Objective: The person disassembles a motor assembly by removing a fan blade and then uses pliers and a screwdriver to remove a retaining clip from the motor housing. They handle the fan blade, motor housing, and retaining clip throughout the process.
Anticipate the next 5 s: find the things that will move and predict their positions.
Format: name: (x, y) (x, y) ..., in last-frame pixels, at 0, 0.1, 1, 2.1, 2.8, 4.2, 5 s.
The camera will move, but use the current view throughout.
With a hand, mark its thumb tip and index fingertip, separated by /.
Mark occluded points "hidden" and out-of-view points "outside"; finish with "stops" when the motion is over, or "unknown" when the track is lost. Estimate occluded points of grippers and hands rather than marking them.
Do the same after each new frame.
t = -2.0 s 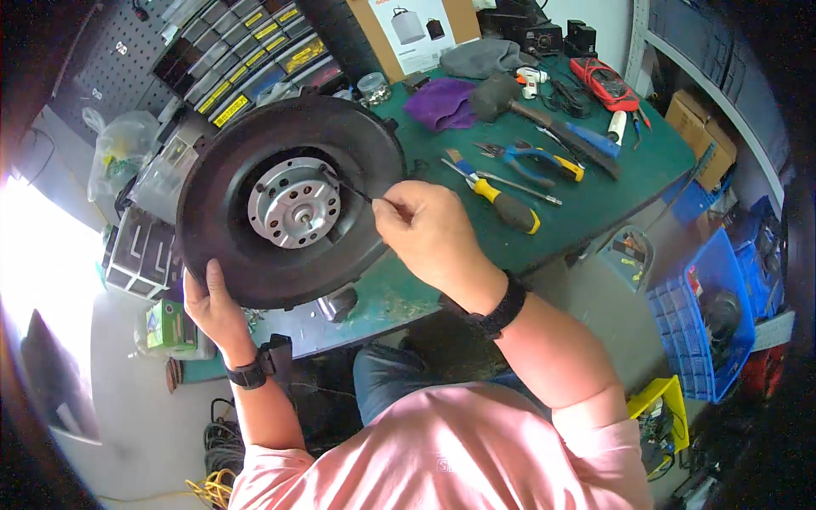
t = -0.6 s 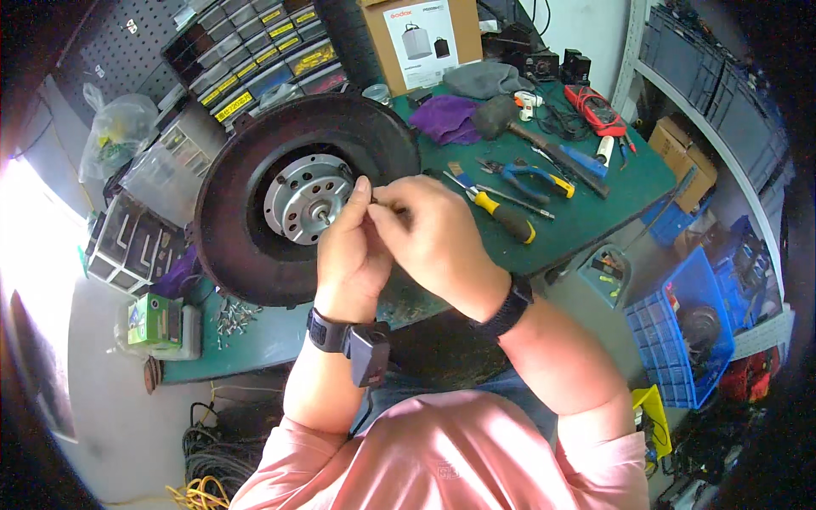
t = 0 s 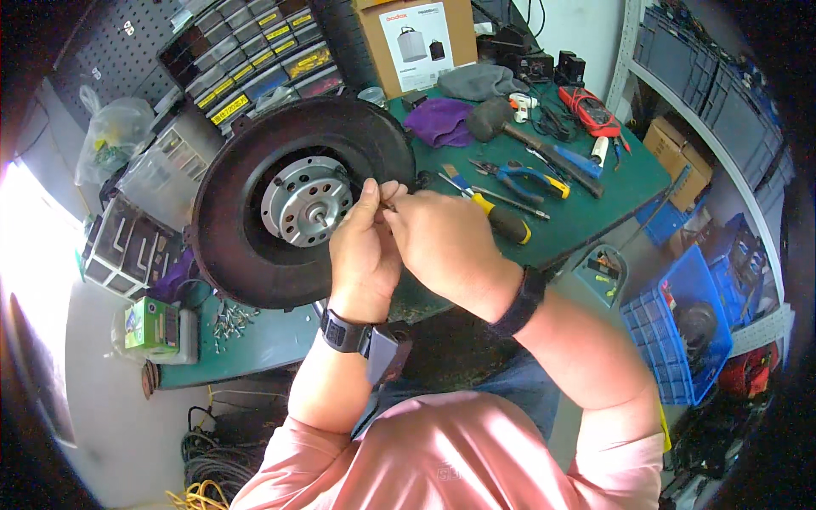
black L-shaped hex key: (383, 204) (380, 201) (381, 206) (381, 192) (381, 201) (382, 201) (398, 239)
left hand: (363, 178)/(386, 185) (365, 177)/(388, 185) (364, 179)/(397, 175) (366, 178)/(399, 167) (366, 184)/(400, 174) (366, 192)/(392, 186) (390, 240)/(414, 237)
right hand: (393, 217)/(401, 226) (401, 224)/(407, 219) (407, 200)/(410, 234) (410, 186)/(396, 227) (419, 196)/(414, 213) (398, 204)/(397, 226) (417, 264)/(418, 267)

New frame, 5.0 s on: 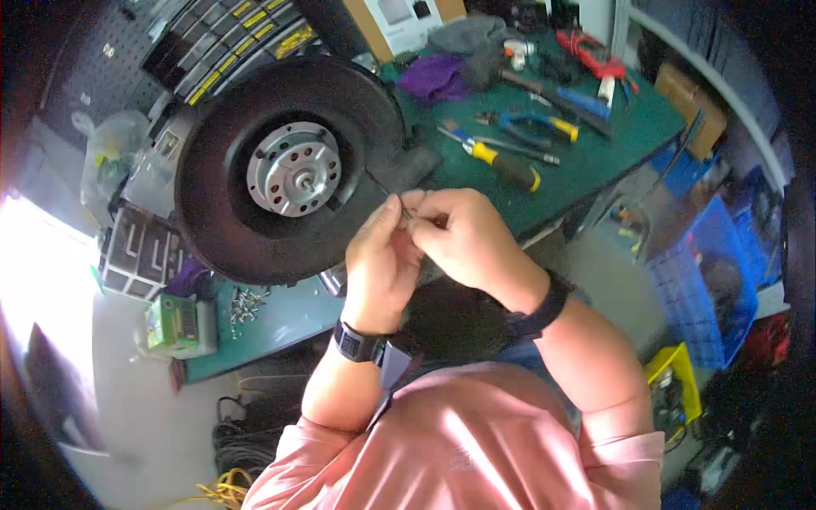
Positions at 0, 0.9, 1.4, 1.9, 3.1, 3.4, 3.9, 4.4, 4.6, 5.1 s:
black L-shaped hex key: (390, 198) (359, 219) (349, 219) (339, 218) (364, 229) (368, 225) (373, 228) (367, 227) (364, 226) (358, 225)
left hand: (382, 200)/(409, 195) (339, 211)/(355, 219) (324, 206)/(342, 214) (318, 204)/(335, 214) (347, 211)/(369, 222) (355, 207)/(382, 217) (362, 205)/(386, 209) (354, 209)/(377, 215) (354, 211)/(363, 219) (351, 212)/(369, 215)
right hand: (411, 221)/(415, 225) (381, 241)/(381, 250) (370, 235)/(368, 248) (353, 236)/(353, 249) (378, 232)/(370, 261) (380, 223)/(371, 250) (381, 241)/(386, 247) (365, 229)/(369, 244) (356, 233)/(361, 244) (362, 230)/(358, 242)

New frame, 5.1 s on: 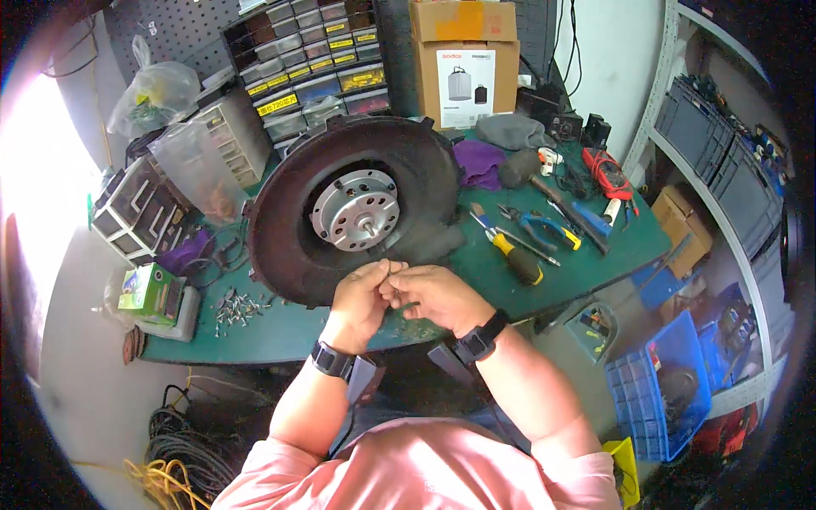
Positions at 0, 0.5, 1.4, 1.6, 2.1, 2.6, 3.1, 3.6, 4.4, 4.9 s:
black L-shaped hex key: (388, 273) (393, 271) (399, 281) (401, 284) (390, 274) (405, 287) (376, 285) (378, 218) (370, 215) (367, 219)
left hand: (384, 260)/(398, 267) (384, 249)/(396, 258) (378, 251)/(389, 259) (384, 254)/(395, 262) (374, 265)/(386, 270) (388, 278)/(401, 286) (366, 275)/(374, 278) (363, 207)/(382, 207) (361, 199)/(382, 207) (357, 200)/(379, 207)
right hand: (393, 279)/(383, 288) (395, 261)/(389, 278) (388, 264)/(388, 280) (395, 267)/(393, 287) (396, 299)/(394, 316) (418, 313)/(422, 316) (400, 317)/(403, 313) (401, 243)/(405, 254) (381, 239)/(381, 255) (384, 256)/(397, 260)

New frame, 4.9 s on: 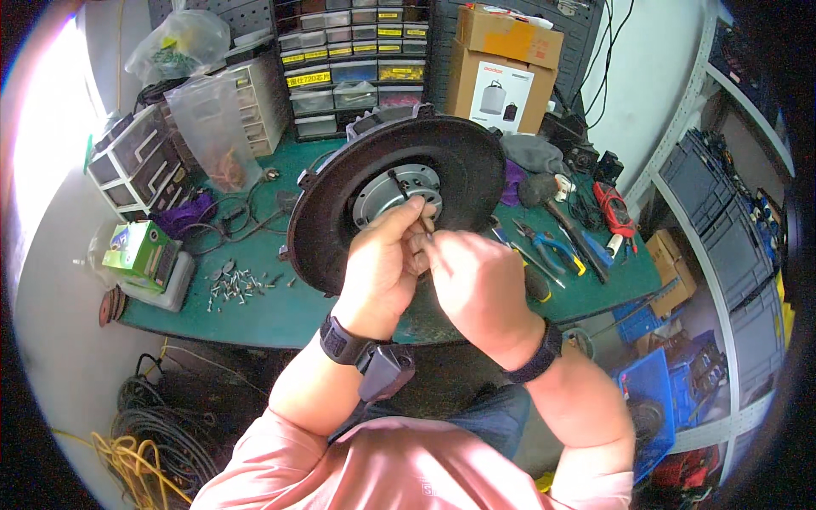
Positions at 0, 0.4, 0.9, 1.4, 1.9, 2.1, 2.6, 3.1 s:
left hand: (409, 193)/(428, 204) (409, 198)/(436, 206) (409, 195)/(444, 205) (410, 193)/(444, 203) stops
right hand: (434, 254)/(444, 261) (447, 231)/(452, 242) (429, 230)/(424, 251) (438, 219)/(431, 251) (419, 229)/(422, 247) (432, 220)/(427, 242) (418, 227)/(421, 240) (429, 216)/(427, 233)

